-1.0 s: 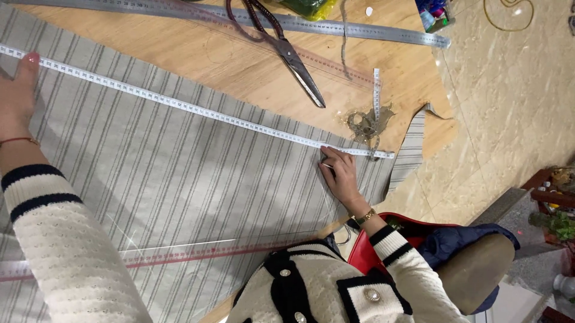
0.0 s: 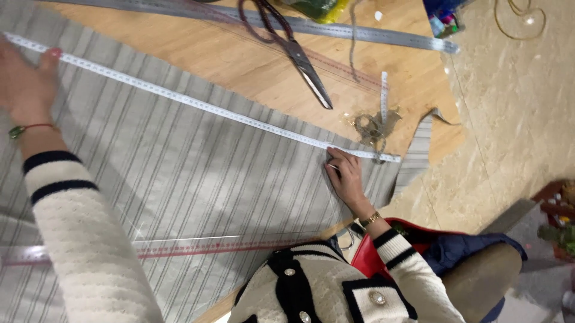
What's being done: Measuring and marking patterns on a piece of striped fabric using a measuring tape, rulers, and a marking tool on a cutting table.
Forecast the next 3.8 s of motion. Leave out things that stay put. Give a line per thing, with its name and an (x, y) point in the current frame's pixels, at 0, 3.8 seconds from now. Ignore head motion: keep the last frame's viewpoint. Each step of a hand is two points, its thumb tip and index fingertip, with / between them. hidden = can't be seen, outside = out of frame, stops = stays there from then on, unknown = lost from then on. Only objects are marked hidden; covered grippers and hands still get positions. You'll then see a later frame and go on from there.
white measuring tape: (225, 113) (213, 101)
right hand: (327, 165)/(329, 165) (329, 134)/(333, 129)

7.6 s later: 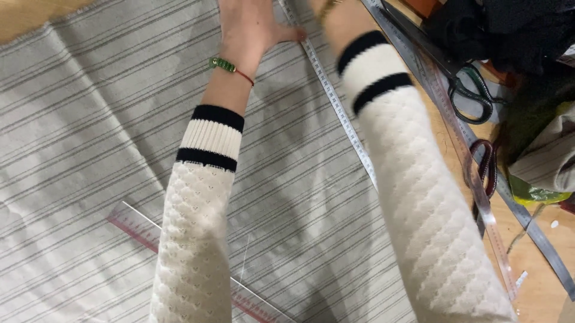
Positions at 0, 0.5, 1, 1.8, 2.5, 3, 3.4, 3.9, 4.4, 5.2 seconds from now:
white measuring tape: hidden hidden (371, 180) (373, 185) (447, 192) stops
clear ruler with red edge: (235, 293) (235, 293) (235, 293) (235, 293) (258, 286) (258, 308) (261, 302) outside outside (280, 316)
long steel ruler: (467, 135) (467, 135) (467, 135) (467, 135) (467, 135) (467, 135) (467, 135) (439, 123) (448, 135) (495, 196)
white tailor's chalk: hidden (399, 165) hidden hidden outside outside outside (548, 265) hidden hidden

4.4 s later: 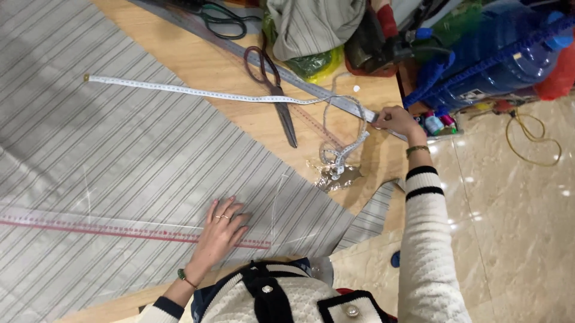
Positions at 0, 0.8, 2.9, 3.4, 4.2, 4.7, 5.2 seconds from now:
white measuring tape: (252, 99) (252, 99) (275, 19) (288, 23) stops
long steel ruler: (279, 72) (333, 100) (496, 133) (229, 99) (216, 115) (211, 124) (206, 117)
left hand: (246, 227)/(246, 218) (250, 180)/(249, 170) (318, 126)/(317, 98) (143, 84)/(143, 73) (163, 86)/(134, 72) (168, 87)/(132, 61) (167, 82)/(127, 57)
right hand: (372, 124)/(379, 125) (450, 162)/(454, 161) outside (328, 211)/(328, 210) (278, 190)/(280, 192) (275, 198)/(279, 199) (276, 199)/(279, 200)

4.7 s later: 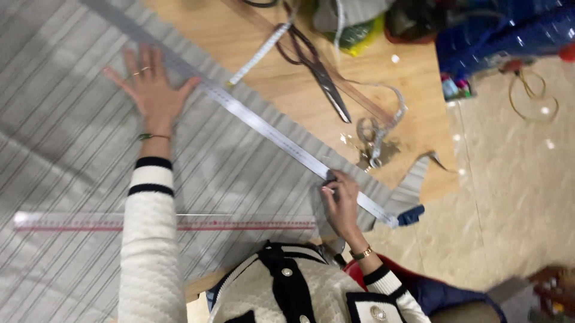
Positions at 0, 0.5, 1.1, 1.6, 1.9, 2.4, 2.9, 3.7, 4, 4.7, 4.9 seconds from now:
long steel ruler: (229, 104) (230, 98) (226, 98) (223, 93) (216, 91) (216, 90) (215, 87) (216, 87) (220, 88) stops
white tailor's chalk: (329, 190) (327, 187) (328, 191) (333, 193) (335, 194) (334, 193) (333, 191) (329, 189) (331, 190) (329, 189) (327, 168)
left hand: (201, 75)/(154, 44) (203, 70)/(148, 39) (201, 72)/(152, 42) (99, 42)/(85, 26) outside outside unknown
right hand: (322, 187)/(326, 187) (321, 187)/(324, 187) (322, 191)/(325, 189) (327, 192)/(329, 190) (331, 192)/(330, 191) (329, 188)/(328, 188) (329, 188)/(328, 186) (324, 188)/(325, 187) (324, 188)/(325, 187) (323, 187)/(325, 186) (317, 165)/(319, 164)

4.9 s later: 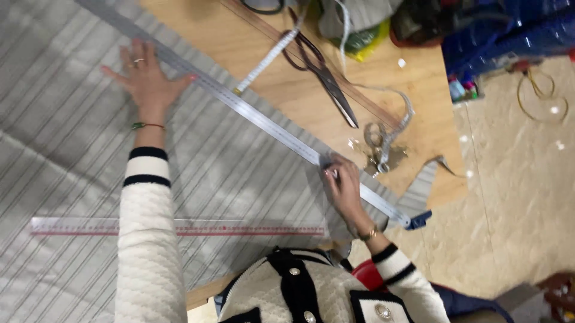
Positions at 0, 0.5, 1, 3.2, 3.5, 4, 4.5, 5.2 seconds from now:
white measuring tape: (345, 13) (342, 25) (327, 54) stops
long steel ruler: (229, 99) (202, 80) (199, 76) (199, 68) (189, 63) (211, 80) (204, 75) (230, 93)
white tailor's chalk: (333, 173) (286, 110) (235, 42) (135, 18) outside (202, 66) (194, 53) (253, 91)
scissors with dark red handles: (327, 79) (320, 65) (322, 74) stops
left hand: (195, 75)/(146, 41) (193, 73)/(146, 42) (180, 66)/(137, 30) (131, 19)/outside (144, 35)/(130, 35) (175, 48)/(129, 21) (238, 98)/(214, 83) (278, 133)/(270, 123)
right hand: (324, 171)/(326, 170) (261, 51)/(268, 47) (226, 44)/(229, 41) (133, 9)/(132, 16) outside (200, 56)/(197, 64) (193, 56)/(189, 51) (252, 94)/(249, 88)

